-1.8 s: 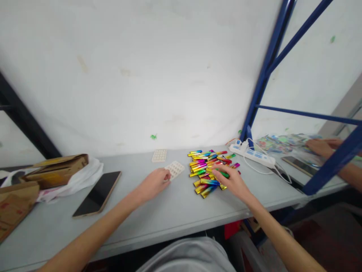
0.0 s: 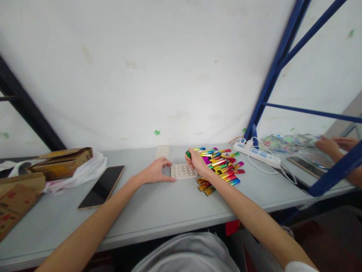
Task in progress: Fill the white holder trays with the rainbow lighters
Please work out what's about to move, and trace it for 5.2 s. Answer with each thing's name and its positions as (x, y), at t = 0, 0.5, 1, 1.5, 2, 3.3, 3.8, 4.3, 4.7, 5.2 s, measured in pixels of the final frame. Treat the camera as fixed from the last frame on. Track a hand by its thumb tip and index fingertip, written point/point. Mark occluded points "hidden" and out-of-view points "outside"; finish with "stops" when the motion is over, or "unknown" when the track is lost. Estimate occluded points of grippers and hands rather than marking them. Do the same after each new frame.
green and gold lighter: (189, 156) (179, 159) (174, 162) (174, 161) (174, 161) (174, 161) (174, 161) (174, 161) (174, 161) hidden
magenta and gold lighter: hidden hidden hidden hidden (200, 157) (193, 157) (192, 157) (185, 157) (178, 161) (174, 162)
right hand: (186, 147)/(190, 160) (178, 156)/(178, 155) (173, 161)/(171, 158) (198, 158)/(196, 158) (198, 161)/(198, 160) (186, 155)/(193, 161) (185, 156)/(192, 162) (181, 156)/(181, 160) (177, 161)/(180, 165) (175, 167)/(179, 168)

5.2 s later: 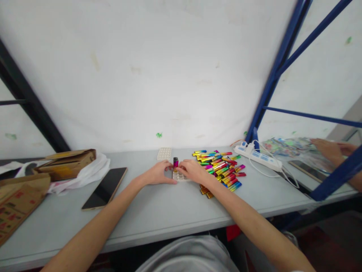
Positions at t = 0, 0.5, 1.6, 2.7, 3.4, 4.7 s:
silver and gold lighter: hidden (204, 157) (195, 154) (193, 156) (177, 168) (176, 168)
right hand: (177, 169)/(180, 171) (208, 160)/(203, 158) (189, 151)/(194, 160) (186, 155)/(190, 161) (178, 166)/(181, 170) (203, 149)/(200, 153)

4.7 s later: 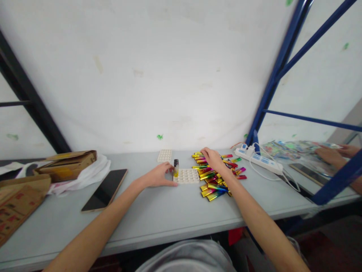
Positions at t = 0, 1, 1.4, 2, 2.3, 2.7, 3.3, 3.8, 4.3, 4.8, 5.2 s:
blue and gold lighter: (203, 155) (193, 158) (189, 166) (190, 166) (189, 165) (182, 167) (177, 171) stops
right hand: (203, 152)/(200, 155) (186, 158)/(188, 163) (186, 158)/(191, 170) (187, 160)/(191, 171) (186, 158)/(189, 171) (179, 168)/(182, 169) (177, 168)/(178, 167) (176, 173)/(177, 169) (174, 176)/(180, 175) (202, 156)/(201, 152) (200, 158)/(201, 158)

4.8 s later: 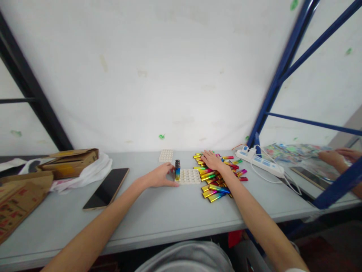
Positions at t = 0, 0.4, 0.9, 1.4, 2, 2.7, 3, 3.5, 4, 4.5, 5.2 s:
magenta and gold lighter: hidden hidden (203, 159) (196, 154) (198, 157) (194, 163) (197, 161) (183, 175) (177, 176) stops
yellow-gold lighter: (198, 156) (198, 156) (194, 161) (190, 161) stops
right hand: (203, 157)/(202, 153) (202, 159)/(202, 159) (198, 161)/(198, 161) (192, 155)/(192, 158) (190, 153)/(195, 163) (186, 161)/(193, 168) (189, 158)/(195, 165) (179, 171)/(186, 176) (175, 179)/(181, 178) (204, 160)/(203, 158) (202, 159)/(200, 158)

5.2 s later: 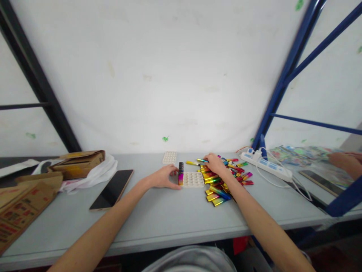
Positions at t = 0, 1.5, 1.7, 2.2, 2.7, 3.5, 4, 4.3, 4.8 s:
blue and gold lighter: (202, 160) (200, 162) (199, 161) (191, 167) (186, 169) stops
magenta and gold lighter: hidden hidden hidden hidden hidden hidden (208, 164) (204, 159) (196, 160)
right hand: (206, 161)/(204, 160) (193, 158)/(197, 167) (191, 159)/(197, 168) (187, 162)/(187, 168) (184, 169)/(188, 173) (205, 163)/(202, 163) (206, 165)/(207, 167) (204, 158)/(203, 160) (194, 159)/(192, 162)

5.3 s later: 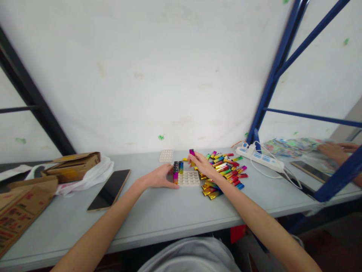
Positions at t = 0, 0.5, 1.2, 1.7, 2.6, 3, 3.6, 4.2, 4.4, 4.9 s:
magenta and gold lighter: (192, 156) (196, 159) (195, 160) (188, 161) (182, 169) stops
right hand: (189, 155)/(190, 161) (194, 148)/(198, 162) (192, 152)/(197, 164) (187, 155)/(185, 160) (180, 170)/(184, 172) (183, 164)/(190, 171) (206, 156)/(202, 151) (192, 150)/(194, 151) (190, 150)/(193, 155) (190, 157)/(195, 165)

